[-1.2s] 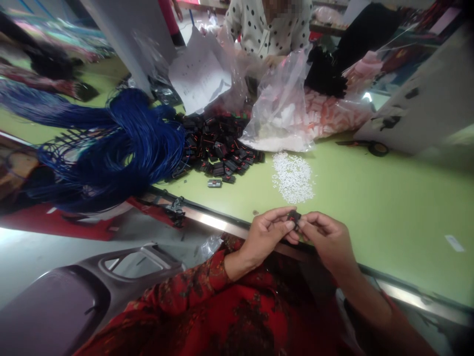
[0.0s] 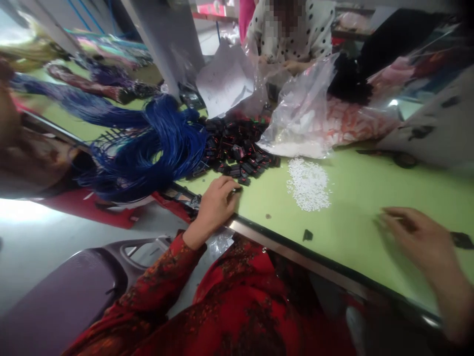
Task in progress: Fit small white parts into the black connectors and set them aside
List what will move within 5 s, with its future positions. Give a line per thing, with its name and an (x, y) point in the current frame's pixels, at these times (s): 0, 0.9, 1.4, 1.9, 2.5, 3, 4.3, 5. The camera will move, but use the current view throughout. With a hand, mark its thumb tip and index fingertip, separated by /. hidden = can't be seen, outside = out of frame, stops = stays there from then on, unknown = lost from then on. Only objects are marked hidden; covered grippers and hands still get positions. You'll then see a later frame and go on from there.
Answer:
black connector: (236, 189) (294, 213) (299, 213) (303, 217) (304, 217) (305, 219) (299, 215) (304, 219)
left hand: (236, 192)/(241, 189) (294, 220)/(295, 208) (304, 220)/(303, 209) (302, 216)/(304, 212) (307, 220)/(307, 212) (308, 225)/(308, 217) (304, 222)/(300, 210) (308, 229)/(306, 214)
right hand: (379, 216)/(381, 217) (317, 219)/(315, 222) (317, 216)/(318, 220) (314, 223)/(318, 222) (312, 223)/(315, 214) (310, 226)/(315, 222) (311, 220)/(308, 226) (309, 221)/(310, 229)

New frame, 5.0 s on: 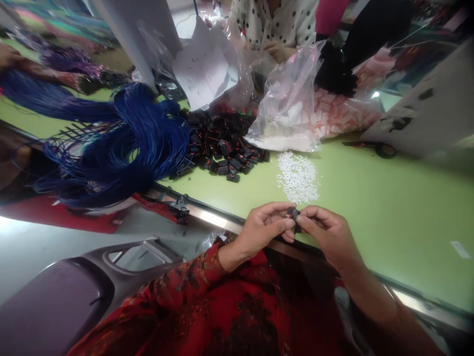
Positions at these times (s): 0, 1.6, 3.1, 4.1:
black connector: (293, 214) (429, 224) (429, 224) hidden
black connector: (233, 177) (249, 191) (293, 211) (292, 214)
left hand: (298, 223)/(296, 208) (247, 194)/(254, 190) (294, 218)/(294, 205) (295, 220)/(290, 211)
right hand: (298, 215)/(299, 223) (350, 206)/(350, 205) (299, 220)/(301, 227) (304, 213)/(307, 217)

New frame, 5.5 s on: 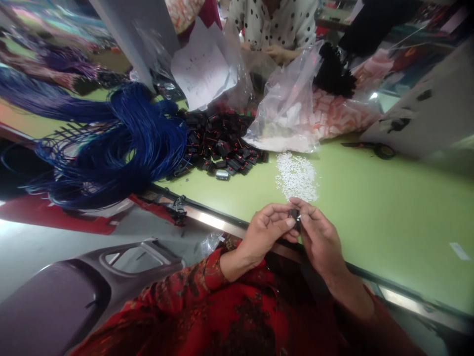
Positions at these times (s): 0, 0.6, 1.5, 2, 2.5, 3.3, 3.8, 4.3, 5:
black connector: (294, 215) (294, 217) (295, 225) (319, 219) (407, 208) (407, 208) hidden hidden hidden
clear plastic bag of white parts: (284, 109) (284, 109) (284, 109) (284, 109) (284, 109) (288, 112) (333, 112) (405, 112) (405, 112)
pile of black connectors: (221, 142) (221, 142) (221, 142) (221, 142) (225, 144) (226, 151) (225, 148) (217, 142) (227, 141)
left hand: (298, 221)/(293, 212) (297, 224)/(293, 212) (297, 230)/(292, 216) (291, 228)/(290, 201) (238, 142)/(232, 122) (246, 159)/(240, 141) (247, 159)/(241, 142) (257, 203)/(267, 175) (268, 170)/(272, 168)
right hand: (302, 213)/(296, 215) (299, 217)/(300, 217) (297, 224)/(299, 227) (326, 215)/(327, 216) (369, 199)/(375, 184) (287, 141)/(300, 118) unknown

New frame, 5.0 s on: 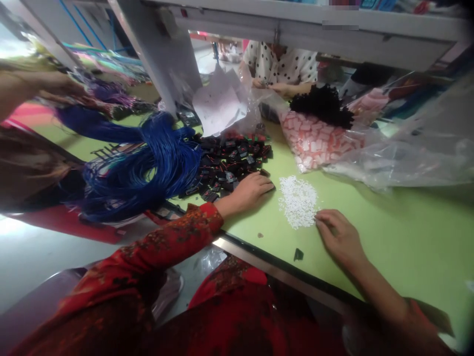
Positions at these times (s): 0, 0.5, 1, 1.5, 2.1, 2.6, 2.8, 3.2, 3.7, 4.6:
black connector: (270, 188) (268, 194) (296, 225) (298, 233) (294, 223) (295, 222) (295, 223) (293, 225) (298, 236) (294, 224)
left hand: (272, 192)/(276, 190) (269, 203)/(275, 189) (295, 218)/(299, 224) (305, 242)/(302, 233) (296, 227)/(296, 223) (298, 227)/(298, 220) (298, 228)/(298, 221) (296, 233)/(295, 222) (299, 245)/(300, 234) (297, 229)/(294, 223)
right hand: (317, 222)/(314, 219) (318, 234)/(302, 224) (310, 234)/(309, 218) (304, 252)/(302, 246) (316, 227)/(314, 232) (305, 233)/(306, 240) (302, 232)/(303, 238) (303, 235)/(301, 240) (298, 244)/(299, 246) (322, 231)/(319, 232)

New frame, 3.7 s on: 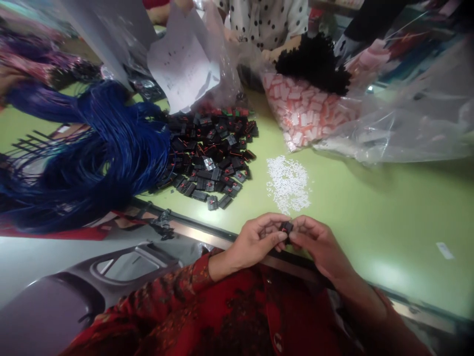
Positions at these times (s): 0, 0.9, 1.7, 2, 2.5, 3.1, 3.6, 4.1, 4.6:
black connector: (287, 227) (282, 214) (283, 222) (283, 224) (287, 226) (286, 227) (318, 221) (402, 220) (402, 220)
black connector: hidden hidden hidden hidden hidden hidden hidden (239, 196) (256, 205)
left hand: (289, 235)/(290, 221) (286, 218)/(283, 209) (288, 225)/(288, 212) (285, 228)/(289, 214) (291, 230)/(292, 215) (290, 232)/(289, 215) (288, 238)/(290, 204) (239, 197)/(240, 196) (255, 207)/(257, 205)
right hand: (288, 233)/(289, 233) (312, 213)/(309, 214) (293, 222)/(295, 229) (292, 225)/(294, 229) (291, 225)/(295, 231) (289, 228)/(292, 231) (325, 220)/(328, 219) (345, 210)/(348, 213) (303, 215)/(303, 220)

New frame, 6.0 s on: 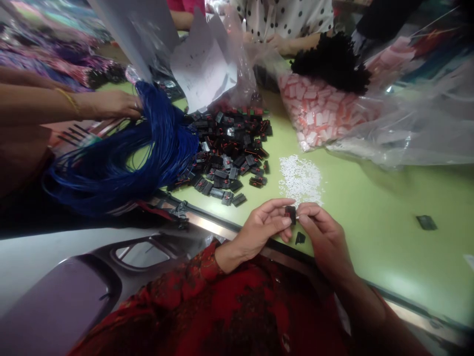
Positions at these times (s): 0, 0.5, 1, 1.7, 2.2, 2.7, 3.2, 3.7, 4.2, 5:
black connector: (290, 213) (292, 213) (292, 214) (290, 219) (289, 216) (291, 218) (291, 221) (294, 222) stops
left hand: (293, 222)/(294, 203) (295, 222)/(293, 208) (296, 222)/(294, 209) (296, 227)/(293, 215) (294, 222)/(291, 212) (294, 225)/(292, 212) (297, 232)/(296, 215) (296, 229)/(297, 216) (299, 233)/(300, 217) (298, 233)/(299, 216)
right hand: (301, 215)/(299, 220) (301, 216)/(299, 218) (302, 218)/(300, 221) (310, 220)/(311, 219) (304, 215)/(303, 218) (301, 220)/(305, 214) (299, 223)/(302, 217) (301, 222)/(299, 224) (301, 228)/(301, 225) (301, 227)/(300, 228)

